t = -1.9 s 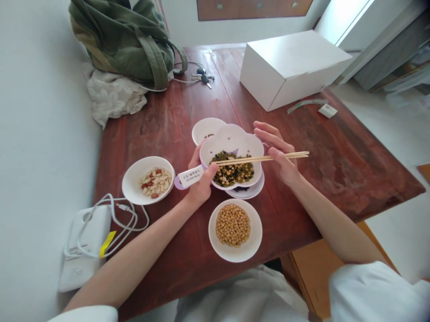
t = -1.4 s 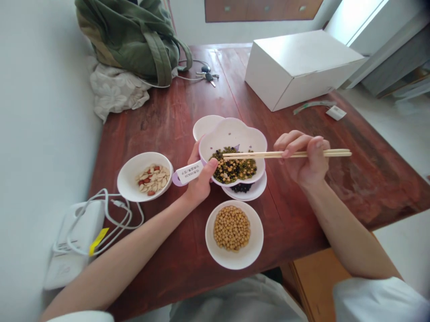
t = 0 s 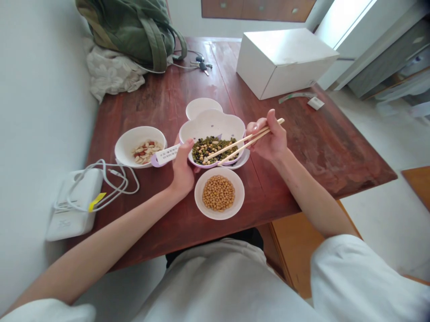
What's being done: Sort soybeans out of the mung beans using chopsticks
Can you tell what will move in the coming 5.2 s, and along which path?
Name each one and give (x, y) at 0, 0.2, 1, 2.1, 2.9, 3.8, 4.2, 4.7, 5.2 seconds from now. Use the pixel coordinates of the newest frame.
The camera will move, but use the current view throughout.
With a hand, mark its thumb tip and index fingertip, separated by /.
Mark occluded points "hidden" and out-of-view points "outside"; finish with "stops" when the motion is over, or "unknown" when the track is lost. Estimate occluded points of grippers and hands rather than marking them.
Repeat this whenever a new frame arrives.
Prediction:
flower-shaped purple and white bowl of mixed beans: (212, 140) (218, 142) hidden (218, 146) (218, 146) (219, 148) (218, 148) (220, 154) (219, 155)
pair of wooden chopsticks: (246, 142) (255, 146) (256, 140) (255, 142) (252, 143) (261, 138) (270, 133) (274, 136) (263, 143)
right hand: (268, 110)/(254, 136) (271, 108)/(259, 137) (279, 106)/(259, 134) (261, 126)/(254, 142) (263, 124)/(254, 143) (271, 119)/(263, 138) (287, 110)/(272, 134) (289, 115)/(274, 138) (276, 120)/(266, 141)

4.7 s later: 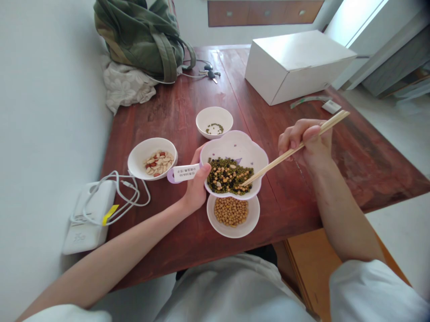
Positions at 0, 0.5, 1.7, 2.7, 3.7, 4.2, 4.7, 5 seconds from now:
pair of wooden chopsticks: (295, 149) (282, 156) (275, 160) (271, 162) (270, 165) stops
right hand: (315, 129)/(294, 150) (298, 134)/(284, 153) (295, 136)/(278, 153) (289, 137)/(274, 155) (288, 138)/(274, 157) (286, 138)/(273, 157) (288, 142)/(273, 157) (287, 141)/(273, 159)

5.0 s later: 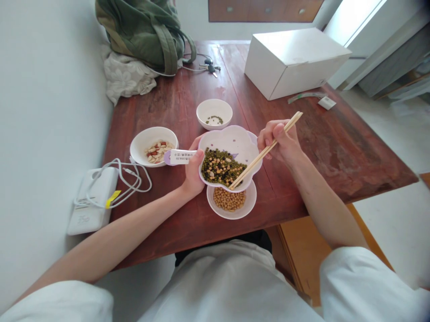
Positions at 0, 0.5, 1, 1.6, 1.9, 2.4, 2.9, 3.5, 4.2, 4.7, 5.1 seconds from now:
pair of wooden chopsticks: (266, 150) (268, 150) (268, 148) (268, 151) (267, 151) (268, 152) (268, 151) (271, 149) (277, 149) (278, 145) (273, 147)
right hand: (281, 124)/(269, 145) (285, 119)/(272, 145) (280, 126)/(270, 145) (280, 127)/(270, 146) (280, 125)/(269, 147) (280, 124)/(271, 146) (280, 124)/(271, 147) (286, 124)/(275, 146) (294, 120)/(279, 144) (290, 122)/(277, 144) (283, 127)/(273, 148)

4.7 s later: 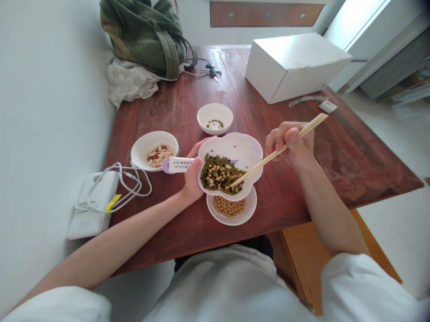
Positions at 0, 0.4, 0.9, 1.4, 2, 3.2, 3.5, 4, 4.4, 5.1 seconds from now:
pair of wooden chopsticks: (279, 151) (274, 153) (269, 156) (268, 157) (270, 157) (273, 154) (273, 154) (276, 151) (274, 154) (273, 155)
right hand: (291, 129)/(278, 150) (284, 135)/(274, 154) (281, 132)/(271, 154) (278, 132)/(271, 154) (284, 129)/(272, 152) (297, 123)/(278, 145) (298, 120)/(278, 144) (290, 125)/(278, 148) (286, 128)/(274, 151) (287, 128)/(276, 152)

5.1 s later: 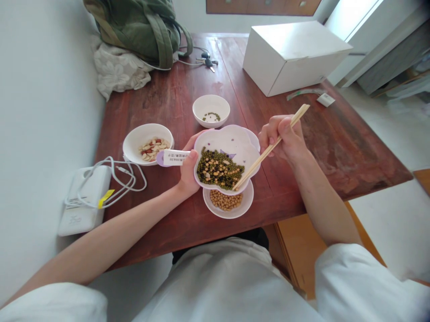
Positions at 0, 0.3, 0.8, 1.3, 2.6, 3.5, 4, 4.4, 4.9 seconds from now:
pair of wooden chopsticks: (271, 148) (270, 147) (271, 148) (271, 148) (275, 147) (271, 144) (277, 140) (274, 143) (268, 147)
left hand: (193, 149)/(210, 132) (193, 150)/(211, 132) (193, 150)/(211, 132) (193, 150)/(211, 133) (193, 149)/(210, 133) (192, 149)/(210, 132) (192, 151)/(210, 132) (193, 151)/(211, 134) (194, 151)/(211, 147)
right hand: (285, 119)/(274, 144) (285, 118)/(272, 144) (284, 119)/(273, 145) (284, 120)/(273, 145) (294, 115)/(277, 143) (294, 118)/(272, 142) (301, 111)/(277, 138) (290, 115)/(275, 142) (279, 119)/(269, 146)

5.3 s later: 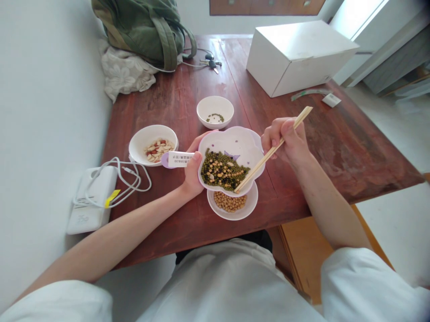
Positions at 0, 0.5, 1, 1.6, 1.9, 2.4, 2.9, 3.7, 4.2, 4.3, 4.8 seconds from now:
pair of wooden chopsticks: (273, 150) (274, 150) (279, 138) (302, 134) (277, 141) (277, 128) (306, 184) (271, 139) (261, 142) (259, 145) (265, 147)
left hand: (200, 151)/(215, 133) (197, 151)/(214, 144) (199, 151)/(215, 143) (195, 151)/(212, 137) (195, 151)/(212, 137) (193, 151)/(213, 137) (192, 149)/(212, 136) (194, 149)/(212, 134) (193, 147)/(211, 130) (193, 148)/(211, 130) (194, 148)/(214, 135)
right hand: (288, 120)/(275, 146) (288, 119)/(277, 145) (311, 107)/(282, 136) (317, 107)/(295, 138) (284, 119)/(274, 147) (293, 104)/(276, 130) (285, 192)/(279, 180) (291, 121)/(264, 144) (283, 127)/(262, 147) (277, 133)/(260, 150) (283, 133)/(262, 154)

